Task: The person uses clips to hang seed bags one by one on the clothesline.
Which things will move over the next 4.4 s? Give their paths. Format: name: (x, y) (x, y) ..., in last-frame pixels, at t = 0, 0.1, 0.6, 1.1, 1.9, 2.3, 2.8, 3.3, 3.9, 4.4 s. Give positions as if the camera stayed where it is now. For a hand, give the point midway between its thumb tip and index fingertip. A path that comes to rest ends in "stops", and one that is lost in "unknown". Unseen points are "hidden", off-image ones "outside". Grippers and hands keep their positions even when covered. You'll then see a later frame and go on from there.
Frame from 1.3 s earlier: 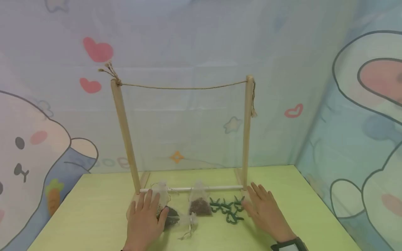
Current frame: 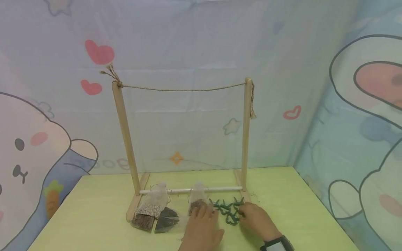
mesh bag of brown seeds: (198, 199) (198, 199) (198, 199) (198, 199) (198, 199) (198, 199) (198, 199) (198, 199) (205, 203) (206, 202)
green plastic clip: (232, 219) (232, 219) (232, 220) (226, 206) (215, 204) (217, 201) (219, 203) (222, 202) (225, 202) (226, 203)
left hand: (224, 213) (225, 214) (226, 214) (223, 203) (221, 198) (224, 194) (226, 198) (219, 191) (198, 188) (201, 188)
right hand: (243, 211) (243, 212) (244, 215) (238, 203) (226, 199) (224, 190) (225, 192) (229, 189) (232, 191) (231, 193)

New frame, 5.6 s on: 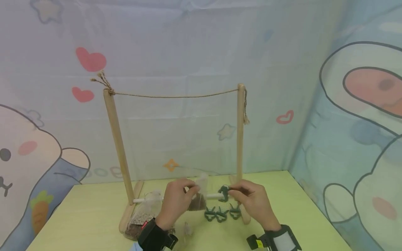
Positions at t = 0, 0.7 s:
mesh bag of brown seeds: (198, 195) (209, 155)
green plastic clip: (224, 193) (228, 128)
left hand: (205, 182) (212, 142)
right hand: (232, 184) (237, 126)

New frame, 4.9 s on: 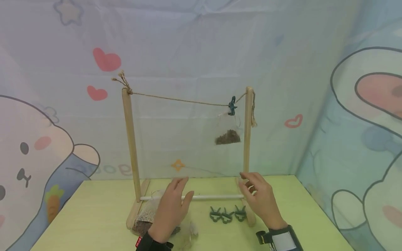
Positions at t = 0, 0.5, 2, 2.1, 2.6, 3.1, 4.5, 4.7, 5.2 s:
mesh bag of black seeds: (178, 231) (178, 231) (178, 231) (178, 231) (178, 231) (178, 231) (178, 231) (178, 231) (197, 227)
green plastic clip: (226, 217) (226, 217) (226, 224) (226, 224) (217, 209) (213, 208) (218, 209) stops
left hand: (197, 180) (198, 191) (221, 215) (220, 215) (219, 203) (219, 201) (194, 208) (194, 214) (195, 222)
right hand: (242, 174) (240, 189) (236, 214) (235, 214) (229, 205) (222, 203) (227, 196) stops

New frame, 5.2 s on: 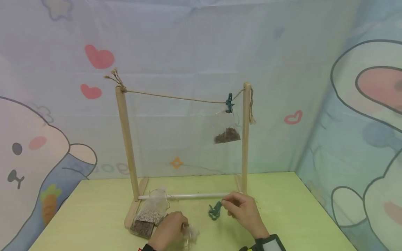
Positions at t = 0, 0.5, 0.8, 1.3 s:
mesh bag of black seeds: (187, 234) (186, 231) (193, 221) (193, 195)
green plastic clip: (216, 208) (216, 205) (218, 203) (228, 179)
left hand: (194, 221) (196, 209) (200, 202) (200, 175)
right hand: (226, 196) (227, 194) (230, 192) (240, 173)

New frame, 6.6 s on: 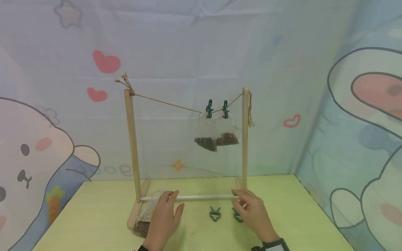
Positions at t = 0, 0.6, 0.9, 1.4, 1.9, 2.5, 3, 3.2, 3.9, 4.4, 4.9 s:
mesh bag of pale seeds: (149, 211) (149, 211) (149, 211) (149, 211) (149, 211) (149, 211) (149, 211) (149, 211) (149, 211) (149, 211) (162, 202)
green plastic clip: (237, 215) (237, 215) (237, 214) (237, 216) (236, 218) (215, 204) (208, 205) (207, 204) (209, 212) (215, 211) (215, 212)
left hand: (189, 192) (209, 204) (218, 213) (218, 214) (216, 213) (216, 200) (216, 200) (215, 200) (216, 206) (178, 188) (169, 189)
right hand: (235, 190) (238, 201) (238, 207) (239, 211) (239, 214) (220, 199) (216, 205) (217, 201) (217, 203) (222, 199) (223, 202)

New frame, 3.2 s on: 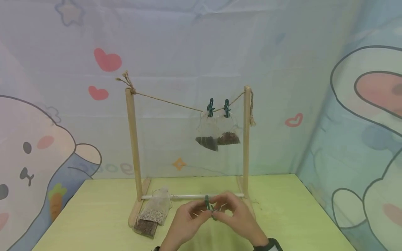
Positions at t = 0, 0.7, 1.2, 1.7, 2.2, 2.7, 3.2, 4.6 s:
mesh bag of pale seeds: (156, 208) (156, 208) (156, 208) (163, 201) (163, 204) (165, 207) (162, 182) (179, 141)
green plastic clip: (208, 204) (210, 211) (216, 210) (216, 212) (216, 210) (217, 203) (213, 172) (197, 107)
left hand: (216, 199) (217, 205) (179, 187) (170, 187) (171, 191) (177, 191) (184, 167) (194, 125)
right hand: (217, 200) (218, 202) (223, 199) (224, 202) (225, 200) (227, 194) (225, 168) (206, 104)

